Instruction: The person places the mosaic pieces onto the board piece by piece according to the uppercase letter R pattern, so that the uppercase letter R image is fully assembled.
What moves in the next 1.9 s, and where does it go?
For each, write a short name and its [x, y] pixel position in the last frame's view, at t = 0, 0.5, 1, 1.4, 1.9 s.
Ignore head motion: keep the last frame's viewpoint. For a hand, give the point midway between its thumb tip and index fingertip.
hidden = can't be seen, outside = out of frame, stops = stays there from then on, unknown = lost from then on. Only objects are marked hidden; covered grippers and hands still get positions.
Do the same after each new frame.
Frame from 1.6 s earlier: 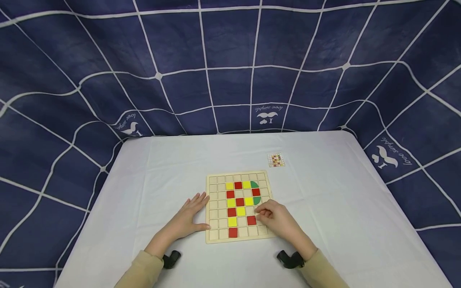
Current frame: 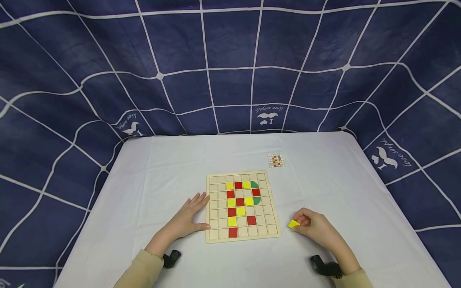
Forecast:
yellow square mosaic tile: [294, 224] [273, 222] [263, 230] stops
right hand: [293, 230] [273, 224] [262, 232] stops

